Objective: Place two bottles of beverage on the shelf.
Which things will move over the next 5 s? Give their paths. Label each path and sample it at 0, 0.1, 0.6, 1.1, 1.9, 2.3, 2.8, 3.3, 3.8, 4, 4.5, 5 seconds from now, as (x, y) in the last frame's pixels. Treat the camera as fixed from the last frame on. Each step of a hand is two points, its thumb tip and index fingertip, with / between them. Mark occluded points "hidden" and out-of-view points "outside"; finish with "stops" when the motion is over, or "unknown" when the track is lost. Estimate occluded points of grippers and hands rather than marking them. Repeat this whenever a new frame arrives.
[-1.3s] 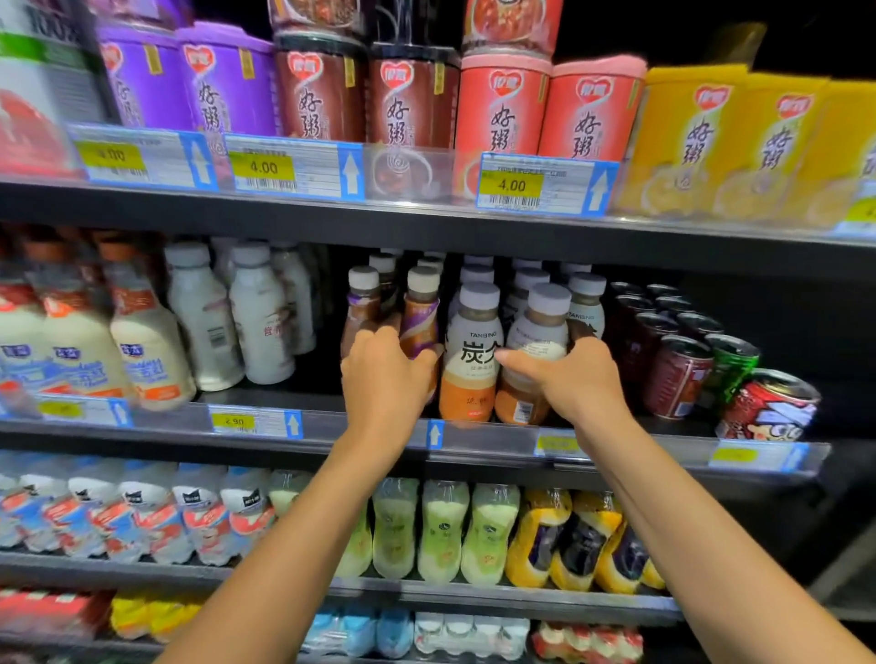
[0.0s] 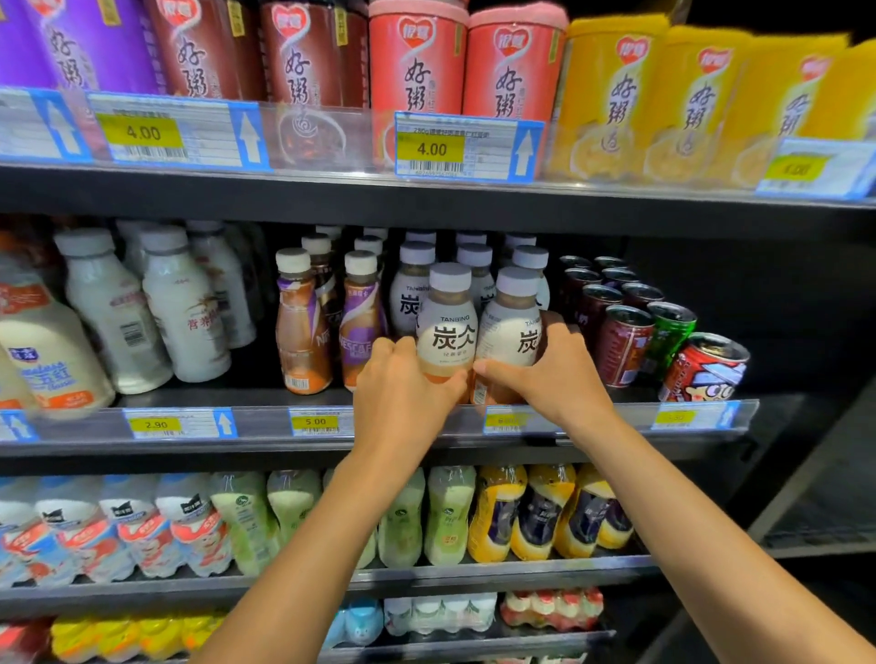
white and orange Tanbing coffee bottle: (446, 333) (461, 333) (471, 331) (476, 330) (478, 330) (479, 330) (488, 333) stops
white and orange Tanbing latte bottle: (508, 335) (522, 337) (533, 333) (537, 332) stops
left hand: (465, 366)/(419, 360) (480, 366)/(430, 357) (493, 363)/(439, 355) (499, 362)/(443, 352) (499, 365)/(447, 357) (503, 364)/(450, 351) (308, 328)/(253, 329) (332, 342)/(279, 327) (332, 358)/(287, 334) (325, 360)/(298, 332) (329, 366)/(297, 342) (325, 367)/(302, 341)
right hand: (470, 363)/(521, 338) (486, 365)/(532, 339) (511, 368)/(555, 336) (516, 364)/(565, 342) (515, 363)/(566, 339) (515, 365)/(568, 343) (377, 337)/(413, 316) (342, 349)/(385, 354) (340, 354)/(382, 359) stops

